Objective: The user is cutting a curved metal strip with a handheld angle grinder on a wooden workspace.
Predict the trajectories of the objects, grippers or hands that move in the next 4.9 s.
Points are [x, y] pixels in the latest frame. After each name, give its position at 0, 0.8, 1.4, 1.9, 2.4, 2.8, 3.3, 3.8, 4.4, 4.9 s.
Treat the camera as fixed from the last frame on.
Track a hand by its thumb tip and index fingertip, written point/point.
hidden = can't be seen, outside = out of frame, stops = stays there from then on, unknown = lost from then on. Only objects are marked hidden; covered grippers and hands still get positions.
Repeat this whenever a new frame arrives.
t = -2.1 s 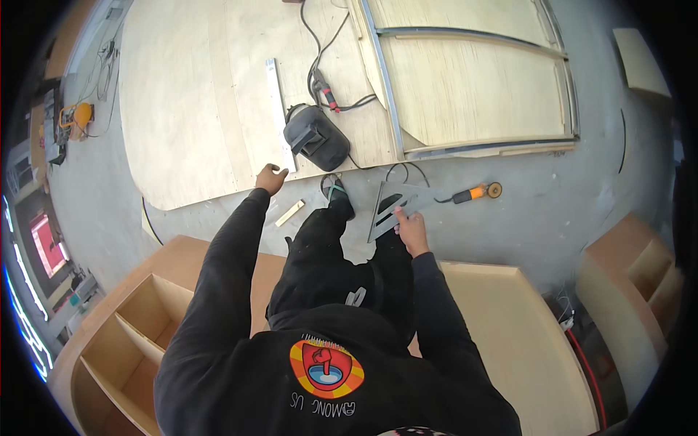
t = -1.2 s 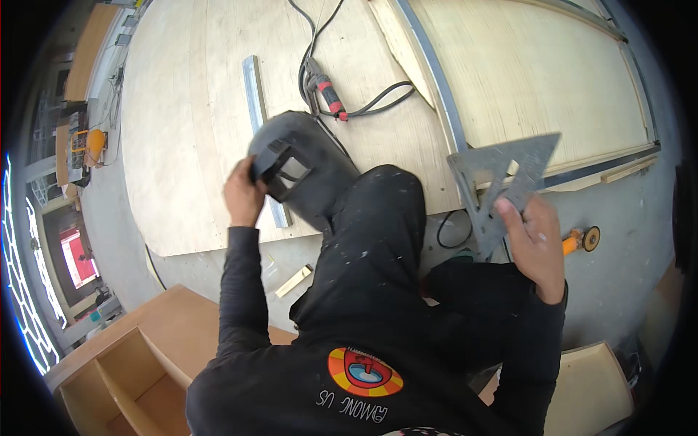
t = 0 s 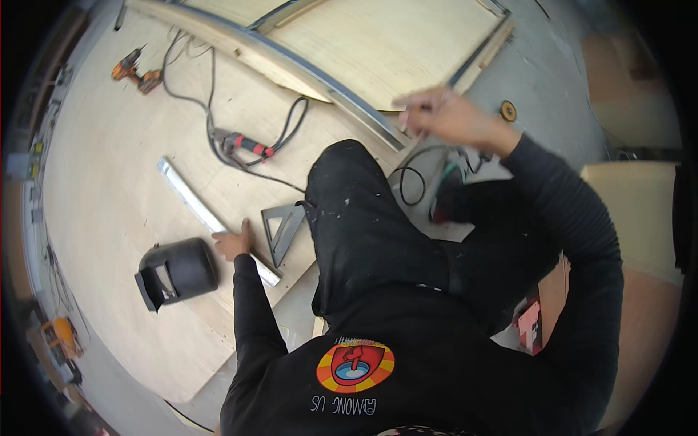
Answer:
curved silver metal tube: [215, 225] [218, 140] [367, 89] [385, 76] [378, 70] [379, 71] [384, 70] stops
short yellow pencil: hidden [479, 32] [462, 74] [466, 72] hidden hidden hidden hidden hidden hidden
left hand: [244, 221]/[210, 234] [240, 204]/[217, 192] [350, 93]/[361, 78] [389, 72]/[385, 58] [334, 66]/[294, 80] [338, 66]/[301, 82] [342, 67]/[309, 83] stops
right hand: [401, 117]/[395, 109] [467, 35]/[462, 16] [463, 94]/[460, 79] [462, 92]/[462, 78] [444, 87]/[447, 73] stops

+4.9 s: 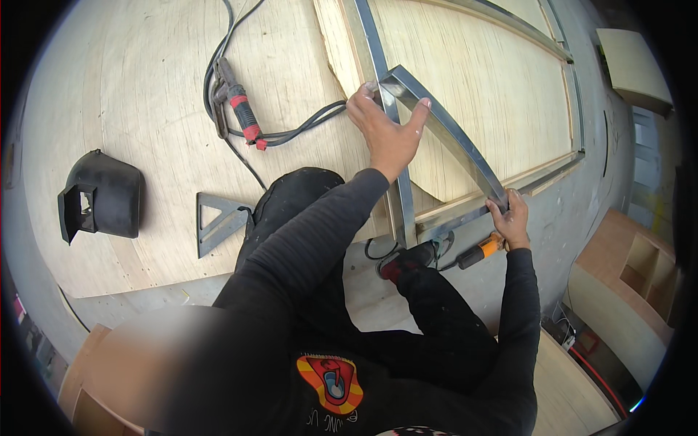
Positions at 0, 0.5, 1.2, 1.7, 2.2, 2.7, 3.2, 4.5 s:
curved silver metal tube: [456, 134] [455, 135] [453, 134] [449, 142] [462, 158] [456, 169] [446, 192] [448, 169]
short yellow pencil: hidden hidden hidden hidden hidden [514, 212] [504, 222] [513, 205]
left hand: [425, 104]/[373, 86] [425, 106]/[373, 89] [423, 105]/[369, 88] [405, 94]/[356, 78] [388, 78]/[339, 72] [332, 68]/[318, 62] [293, 71]/[280, 67] [282, 84]/[295, 59]
right hand: [490, 202]/[503, 191] [489, 202]/[503, 193] [487, 202]/[501, 190] [491, 215]/[504, 192] [500, 225]/[511, 205] [499, 240]/[511, 218] [501, 246]/[505, 225] [503, 222]/[509, 211]

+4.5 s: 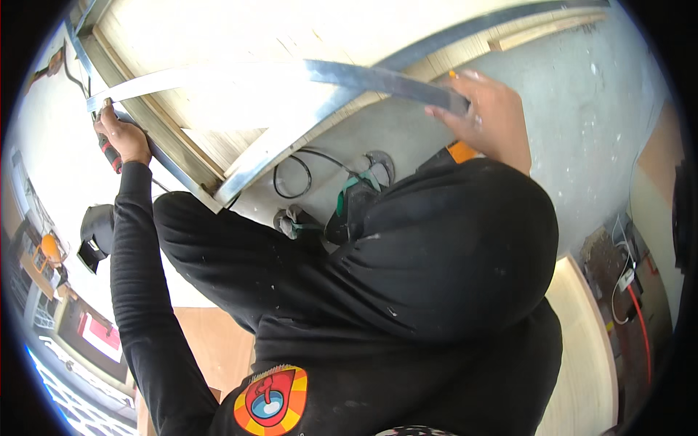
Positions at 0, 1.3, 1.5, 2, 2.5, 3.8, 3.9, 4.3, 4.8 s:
curved silver metal tube: [278, 73] [291, 51] [290, 51] [290, 53] [281, 52] [302, 50] [293, 56] [283, 51] [276, 50]
short yellow pencil: [453, 74] [461, 64] [460, 64] [458, 64] [441, 57] [434, 119] [420, 108] [398, 104] [388, 100]
left hand: [115, 120]/[109, 100] [116, 111]/[110, 87] [115, 111]/[108, 87] [116, 111]/[108, 89] [116, 112]/[109, 89] [119, 109]/[114, 86] [120, 110]/[113, 87] [138, 94]/[128, 78] [255, 26]/[231, 36]
right hand: [436, 111]/[447, 87] [436, 97]/[453, 76] [436, 98]/[453, 76] [435, 99]/[453, 78] [422, 97]/[435, 67] [424, 118]/[412, 91] [412, 112]/[416, 93] [401, 104]/[398, 98] [409, 100]/[405, 92]

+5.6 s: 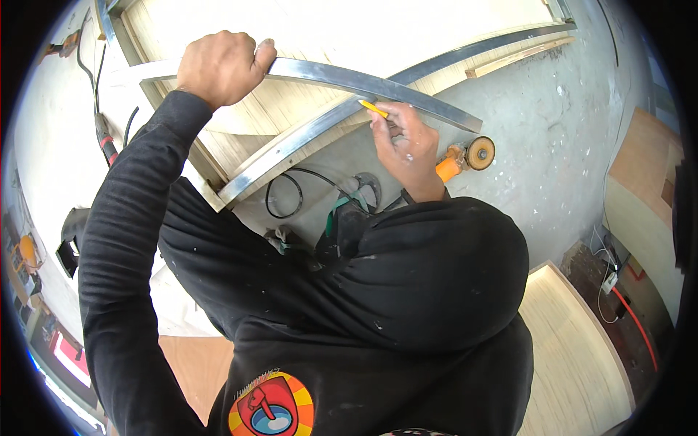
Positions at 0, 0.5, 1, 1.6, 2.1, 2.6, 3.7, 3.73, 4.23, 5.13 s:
curved silver metal tube: [305, 71] [306, 70] [309, 71] [307, 78] [315, 98] [318, 103] [316, 102] [315, 102] [314, 100] [288, 90]
short yellow pencil: [374, 109] [371, 103] [370, 107] [423, 71] [384, 66] [380, 70] [378, 71] [377, 71] [378, 75] [367, 51]
left hand: [269, 41]/[237, 65] [266, 41]/[238, 66] [267, 41]/[236, 65] [263, 46]/[237, 66] [252, 53]/[227, 73] [255, 54]/[228, 74] [257, 53]/[227, 75] [256, 53]/[227, 75] [255, 54]/[225, 76] [256, 68]/[233, 84]
right hand: [376, 115]/[381, 104] [371, 109]/[377, 101] [372, 113]/[381, 112] [438, 72]/[430, 65] [390, 72]/[386, 73] [381, 73]/[383, 75] [376, 73]/[381, 77] [375, 74]/[381, 77] [376, 75]/[377, 82] [361, 52]/[364, 57]

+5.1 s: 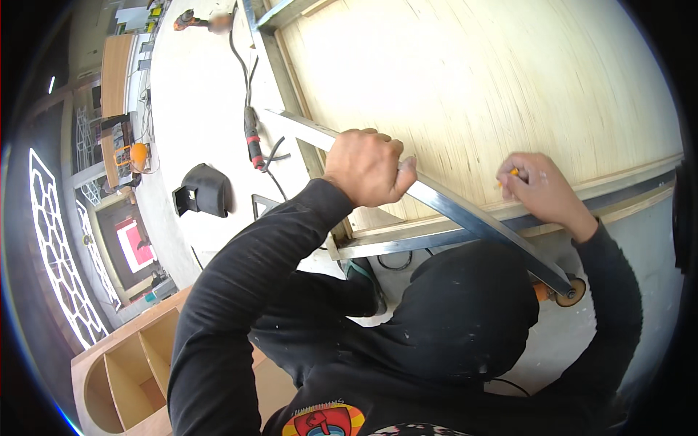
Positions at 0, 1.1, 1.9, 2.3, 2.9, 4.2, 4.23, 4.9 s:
curved silver metal tube: [428, 192] [372, 156] [370, 157] [370, 157] [366, 153] [362, 92] [366, 89] [394, 110]
short yellow pencil: [508, 177] [305, 97] [305, 95] [302, 98] [322, 83] [320, 131] [320, 131] [306, 114]
left hand: [405, 161]/[382, 164] [418, 172]/[390, 169] [418, 173]/[391, 170] [417, 173]/[391, 169] [422, 166]/[393, 165] [451, 170]/[452, 159] [452, 172]/[452, 165] [449, 141]/[454, 140]
right hand: [502, 177]/[504, 181] [296, 106]/[296, 108] [296, 104]/[296, 104] [295, 108]/[296, 107] [312, 90]/[310, 95] [318, 140]/[323, 126] [314, 138]/[318, 124] [313, 129]/[308, 117]

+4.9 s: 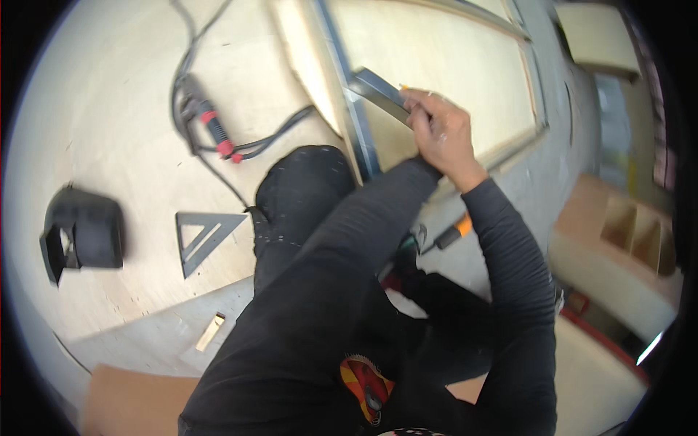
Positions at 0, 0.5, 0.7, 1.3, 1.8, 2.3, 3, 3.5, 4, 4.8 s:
curved silver metal tube: [398, 104] [427, 141] [418, 135] [439, 147] [433, 144] [421, 129] [415, 111] [404, 94] [402, 92] [408, 108]
short yellow pencil: [406, 89] [499, 180] [482, 172] [477, 171] [473, 165] [497, 141] [353, 93] [353, 90] [359, 94] [410, 95]
left hand: [463, 130]/[458, 130] [458, 140]/[433, 139] [454, 138]/[427, 137] [452, 134]/[423, 132] [449, 134]/[422, 131] [459, 148]/[439, 148] [453, 152]/[446, 152] [454, 151]/[448, 153] [453, 152]/[447, 154] [462, 155]/[456, 149]
right hand: [418, 105]/[408, 92] [490, 200]/[495, 182] [469, 191]/[480, 176] [463, 186]/[477, 173] [463, 184]/[476, 170] [493, 161]/[490, 144] [363, 111]/[363, 100] [362, 105]/[364, 100] [366, 106]/[369, 101] [412, 106]/[410, 93]

